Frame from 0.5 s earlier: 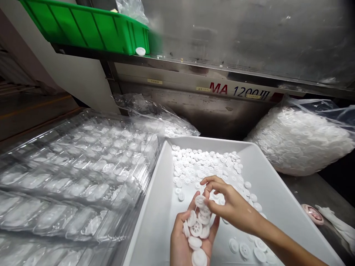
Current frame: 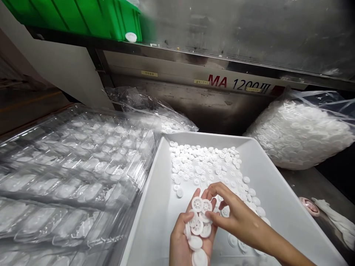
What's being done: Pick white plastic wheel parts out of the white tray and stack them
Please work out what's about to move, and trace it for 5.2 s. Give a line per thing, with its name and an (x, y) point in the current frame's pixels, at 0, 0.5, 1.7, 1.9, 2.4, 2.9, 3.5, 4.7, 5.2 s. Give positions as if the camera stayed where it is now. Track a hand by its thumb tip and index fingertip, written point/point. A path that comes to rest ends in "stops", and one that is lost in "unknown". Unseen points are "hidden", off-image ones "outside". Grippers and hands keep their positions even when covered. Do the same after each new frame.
handful of white plastic wheels: (198, 227) (200, 229) (203, 224) (204, 223) (208, 222) (207, 221) (206, 221) hidden hidden
left hand: (195, 210)/(194, 187) (199, 213)/(195, 190) (195, 213)/(200, 190) (197, 213)/(203, 190) stops
right hand: (211, 214)/(209, 205) (210, 217)/(201, 201) (228, 220)/(225, 194) (222, 220)/(216, 199) (223, 219)/(217, 200) (231, 226)/(225, 207) (238, 238)/(223, 228) unknown

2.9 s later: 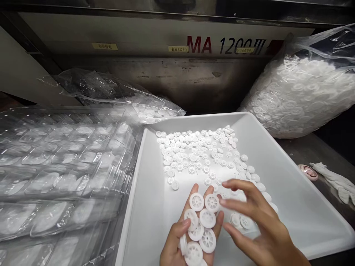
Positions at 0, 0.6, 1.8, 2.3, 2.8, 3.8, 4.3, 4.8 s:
handful of white plastic wheels: (200, 225) (198, 226) hidden hidden (198, 230) (206, 230) (207, 230) (207, 227)
right hand: (228, 221)/(219, 205) (238, 236)/(220, 226) unknown

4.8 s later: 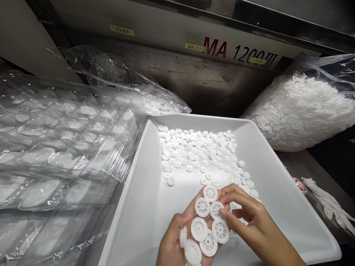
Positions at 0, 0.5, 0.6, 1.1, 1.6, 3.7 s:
handful of white plastic wheels: (205, 223) (203, 222) (200, 221) (201, 221) (201, 222) (200, 228)
left hand: (195, 215)/(204, 187) (192, 210)/(204, 188) (192, 209)/(200, 187) (193, 208)/(200, 188) (190, 209)/(198, 189) (184, 209)/(203, 189)
right hand: (222, 211)/(218, 213) (235, 213)/(230, 204) (234, 226)/(229, 218) (244, 252)/(223, 232) outside/(224, 235) (213, 249)/(205, 241)

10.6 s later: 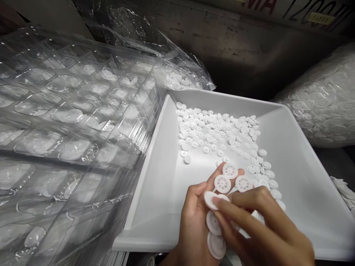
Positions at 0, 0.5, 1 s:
handful of white plastic wheels: (223, 201) (219, 198) (222, 194)
left hand: (210, 179)/(231, 162) (201, 178)/(211, 161) (203, 180)/(220, 161)

